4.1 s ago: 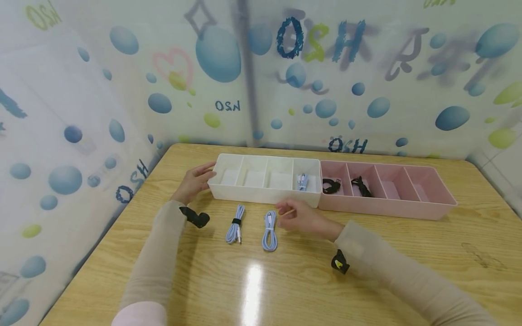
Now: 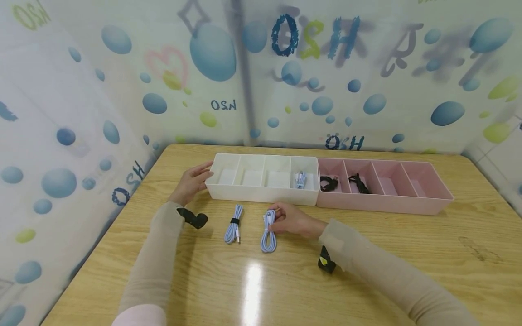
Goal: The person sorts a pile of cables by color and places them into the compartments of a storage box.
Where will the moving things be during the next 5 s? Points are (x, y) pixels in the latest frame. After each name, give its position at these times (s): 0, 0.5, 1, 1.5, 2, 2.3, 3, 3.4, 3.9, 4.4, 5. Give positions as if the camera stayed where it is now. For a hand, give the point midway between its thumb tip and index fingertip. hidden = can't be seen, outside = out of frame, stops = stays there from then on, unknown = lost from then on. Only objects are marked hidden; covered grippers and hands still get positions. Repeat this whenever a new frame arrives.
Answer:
light blue coiled cable with white tie: (269, 230) (269, 231) (271, 231) (272, 231) (274, 234) (275, 237) (275, 241) (275, 240) (274, 238) (273, 233) (270, 213)
right hand: (264, 220) (264, 220) (266, 219) (266, 220) (268, 223) (268, 226) (268, 230) (269, 228) (266, 226) (265, 220) (262, 201)

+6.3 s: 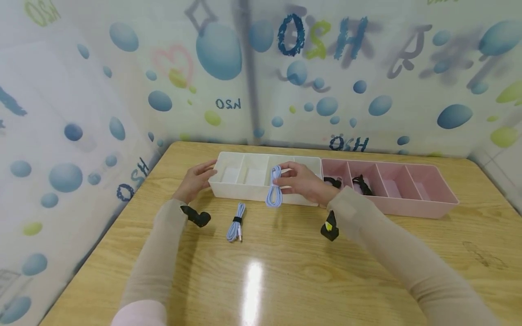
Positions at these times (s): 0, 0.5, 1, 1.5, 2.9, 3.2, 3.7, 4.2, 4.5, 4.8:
light blue coiled cable with white tie: (275, 187) (279, 176) (279, 170) (280, 167) (275, 169) stops
right hand: (271, 175) (275, 166) (275, 160) (275, 157) (271, 159) stops

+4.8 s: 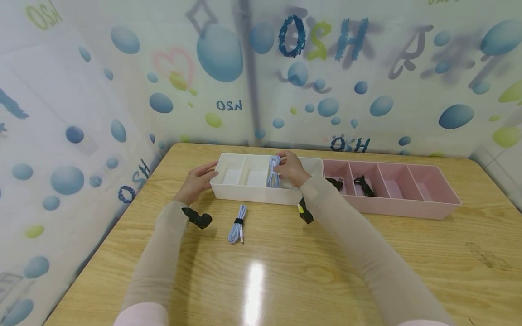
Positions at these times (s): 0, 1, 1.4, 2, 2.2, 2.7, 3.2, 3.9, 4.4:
right hand: (270, 162) (273, 162) (273, 163) (274, 164) (273, 164) (272, 164) (270, 170) (266, 178) (258, 185)

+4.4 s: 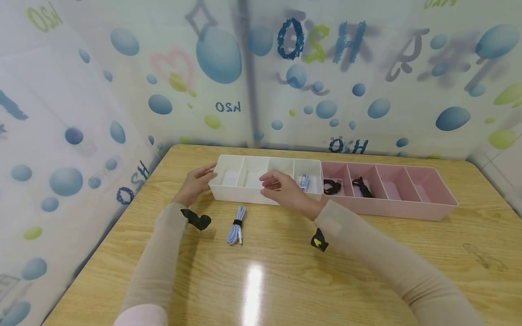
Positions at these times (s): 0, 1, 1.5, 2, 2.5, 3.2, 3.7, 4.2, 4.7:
right hand: (257, 186) (246, 207) (242, 212) (239, 212) (239, 210) (235, 213) stops

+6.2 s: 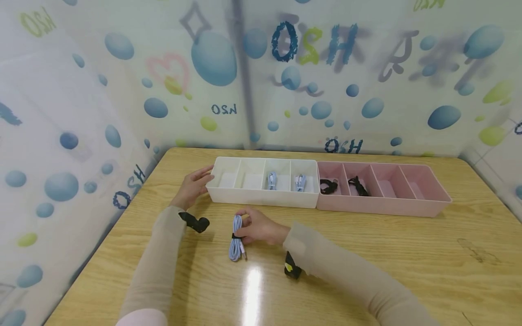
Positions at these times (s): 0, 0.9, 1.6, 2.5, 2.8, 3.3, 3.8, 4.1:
light blue coiled cable with black strap: (237, 238) (244, 235) (242, 228) (243, 209) (240, 201) (242, 187) (244, 175) (247, 170)
right hand: (230, 225) (237, 221) (236, 214) (237, 194) (234, 188) (235, 174) (239, 162) (241, 158)

